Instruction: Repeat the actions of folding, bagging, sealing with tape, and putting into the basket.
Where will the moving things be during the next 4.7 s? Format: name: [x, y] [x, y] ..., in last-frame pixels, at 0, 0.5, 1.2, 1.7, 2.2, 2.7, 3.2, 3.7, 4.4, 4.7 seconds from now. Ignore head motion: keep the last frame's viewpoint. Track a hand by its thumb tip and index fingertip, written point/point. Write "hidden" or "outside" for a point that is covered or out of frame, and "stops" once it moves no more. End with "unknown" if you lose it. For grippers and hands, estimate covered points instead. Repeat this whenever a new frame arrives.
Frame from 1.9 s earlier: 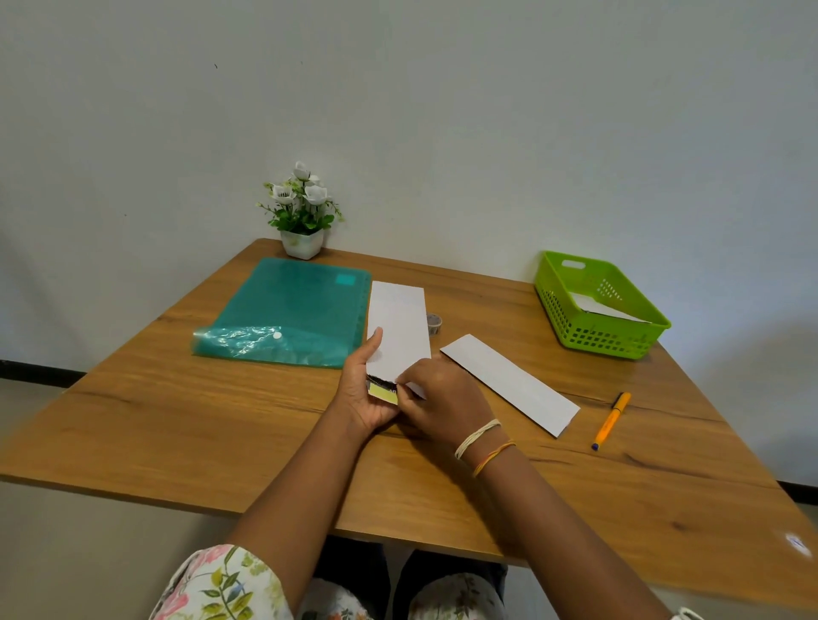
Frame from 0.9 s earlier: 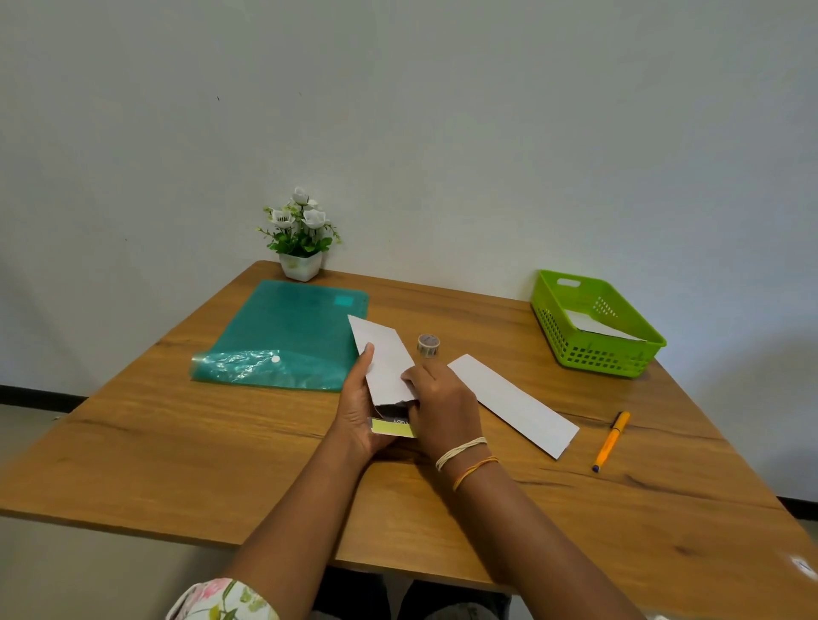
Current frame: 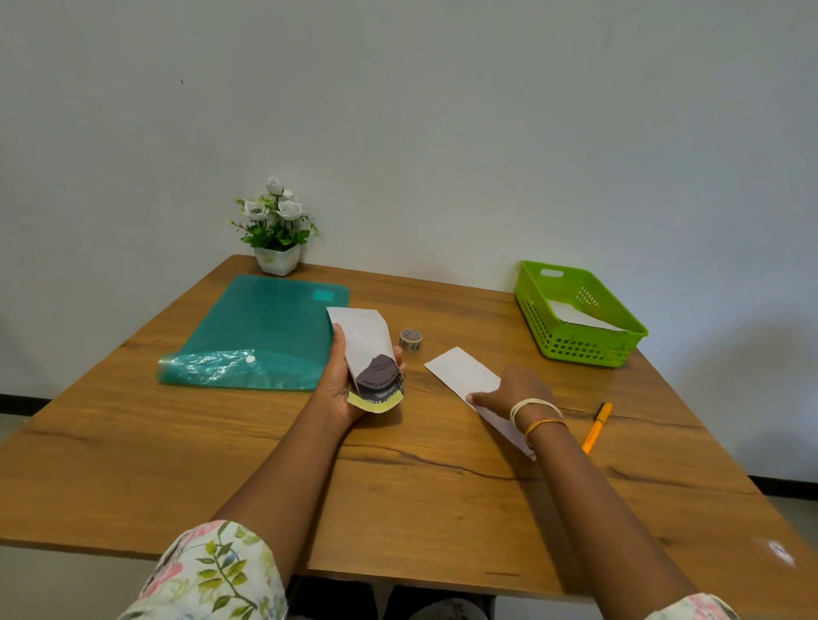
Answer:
white envelope: [366, 348] [362, 349] [356, 351] [354, 346] [349, 343] [347, 340] [352, 341] [362, 338] [359, 340] [365, 344]
folded white paper: [479, 392] [451, 408] [449, 412] [429, 438] [426, 433] [417, 421] [414, 433] [399, 405] [390, 392] hidden
left hand: [346, 319]/[387, 337] [338, 322]/[382, 335] [334, 325]/[374, 334] [328, 322]/[377, 334] [327, 322]/[373, 333] [329, 324]/[376, 334] [341, 322]/[381, 339] [351, 325]/[391, 342] stops
right hand: [465, 399]/[503, 387] [440, 391]/[465, 394] [437, 397]/[441, 390] [425, 436]/[411, 432] [417, 434]/[416, 440] [410, 434]/[400, 437] [397, 402]/[392, 416] [397, 402]/[398, 397] [392, 389]/[393, 389] [389, 382]/[404, 394]

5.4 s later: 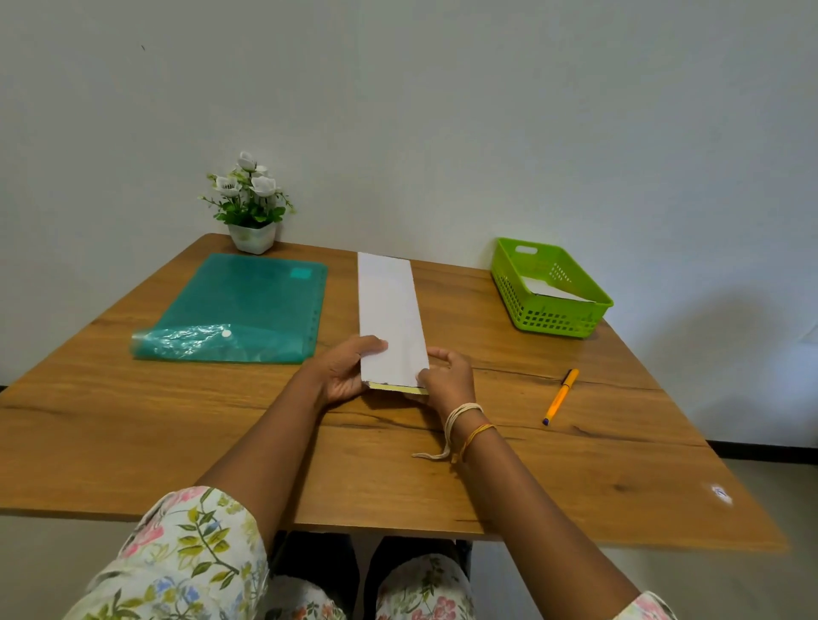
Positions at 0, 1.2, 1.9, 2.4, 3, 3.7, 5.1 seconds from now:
white envelope: [390, 320] [447, 331] [444, 332] [441, 333] [446, 330] [426, 352] [393, 363]
left hand: [393, 348]/[397, 337] [422, 366]/[416, 362] [416, 383]/[434, 364] [422, 384]/[429, 364] [434, 366]/[429, 362] [357, 343]/[359, 345] [379, 342]/[369, 329]
right hand: [420, 377]/[425, 352] [436, 375]/[441, 377] [437, 381]/[430, 373] [449, 386]/[448, 380] [459, 381]/[452, 363] [450, 357]/[456, 334] [406, 357]/[410, 347]

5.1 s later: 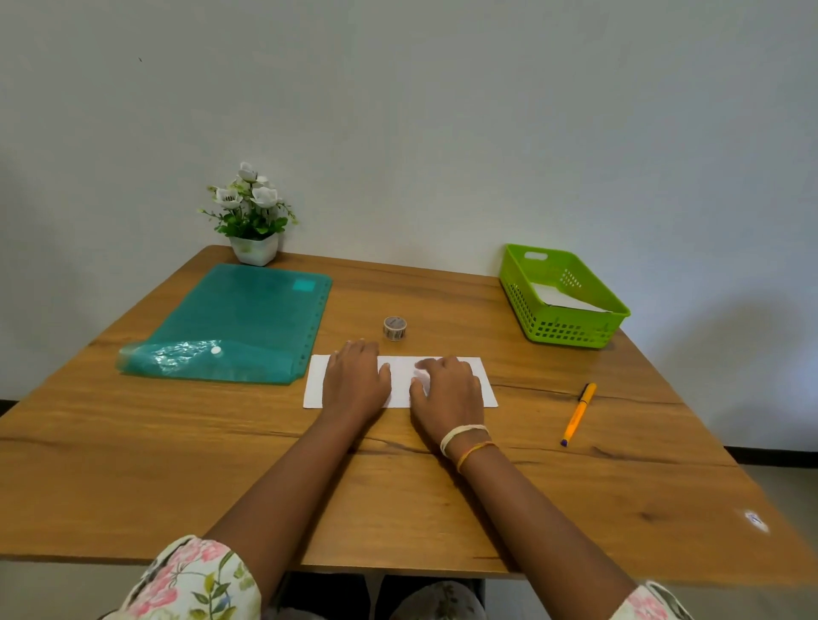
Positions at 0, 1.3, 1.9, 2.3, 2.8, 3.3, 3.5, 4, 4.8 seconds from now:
small patterned tape roll: [395, 327] [396, 345] [401, 348] [397, 352] [396, 353] [394, 353] [390, 353] [391, 355] [397, 352]
left hand: [387, 359]/[376, 344] [398, 360]/[391, 343] [401, 359]/[398, 338] [395, 361]/[397, 337] [404, 360]/[403, 337] [397, 364]/[399, 343] stops
right hand: [416, 375]/[419, 364] [409, 348]/[415, 338] [413, 343]/[408, 332] [392, 355]/[402, 335] [410, 348]/[401, 341] [394, 355]/[401, 340] [398, 355]/[397, 348] [400, 355]/[404, 358] [416, 353]/[416, 351]

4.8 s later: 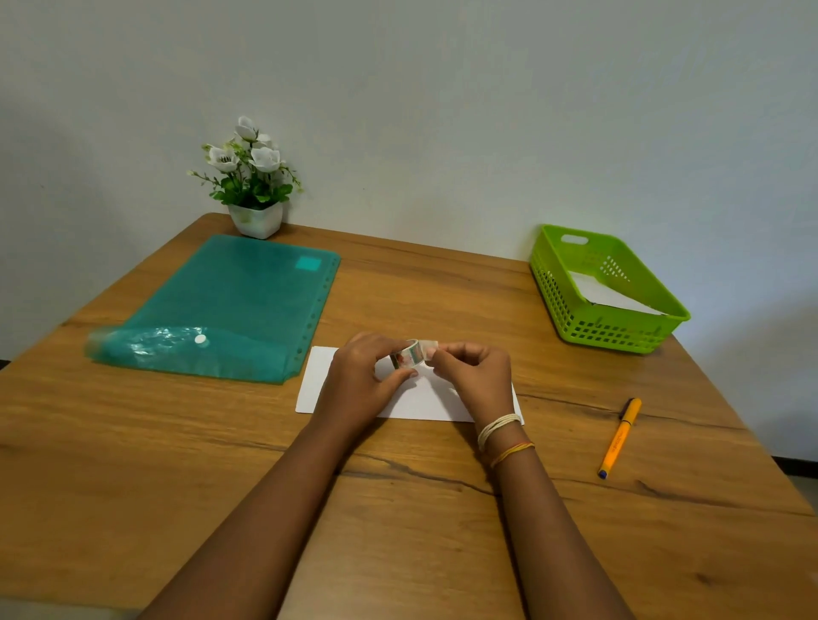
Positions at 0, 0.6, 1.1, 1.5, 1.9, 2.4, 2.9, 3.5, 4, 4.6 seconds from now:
small patterned tape roll: [409, 354] [410, 330] [406, 328] stops
piece of patterned tape: [429, 350] [464, 336] [474, 339] [460, 328] [466, 331] [510, 371] [498, 370] stops
left hand: [413, 368]/[410, 340] [409, 330]/[419, 309] [465, 348]/[470, 328] [451, 325]/[454, 322] [452, 324]/[461, 327] [485, 367]/[485, 343] [488, 376]/[495, 361] [487, 384]/[498, 374] [486, 384]/[495, 374] [488, 382]/[487, 357]
right hand: [431, 354]/[431, 352] [464, 339]/[466, 339] [478, 337]/[473, 333] [470, 342]/[469, 327] [468, 334]/[469, 333] [514, 371]/[519, 371] [502, 368]/[504, 372] [513, 370]/[510, 375] [511, 380]/[499, 364] [500, 397]/[513, 379]

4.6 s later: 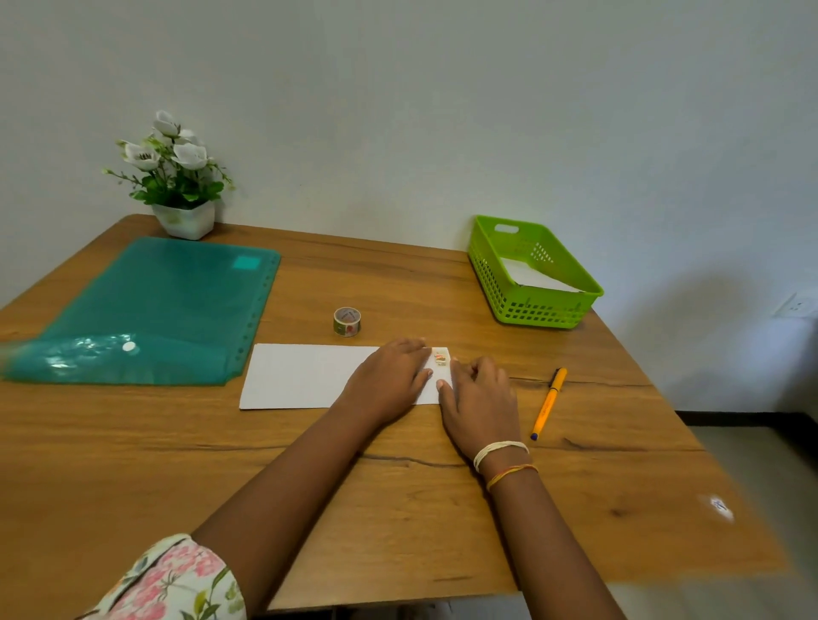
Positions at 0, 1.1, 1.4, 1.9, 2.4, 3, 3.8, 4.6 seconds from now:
white envelope: [348, 376] [434, 368] [498, 325] [523, 287] [547, 263] [538, 272] stops
small patterned tape roll: [346, 321] [346, 321] [346, 321] [346, 321] [346, 321] [346, 321] [356, 318] [419, 278]
piece of patterned tape: [440, 357] [410, 279] [487, 254] [488, 244] hidden hidden hidden hidden
orange pen: [548, 403] [548, 403] [548, 403] [548, 403] [548, 403] [548, 403] [453, 335] [451, 274]
left hand: [430, 365]/[429, 342] [421, 301]/[397, 310] [483, 334]/[444, 376] [513, 331]/[510, 324] [529, 278]/[523, 267] [510, 290]/[523, 276] [364, 331]/[355, 298] [428, 285]/[411, 259]
right hand: [442, 378]/[454, 360] [457, 375]/[451, 378] [513, 325]/[504, 325] [539, 325]/[541, 323] [569, 285]/[571, 275] [579, 283]/[586, 269] [457, 341]/[459, 344] [450, 280]/[456, 282]

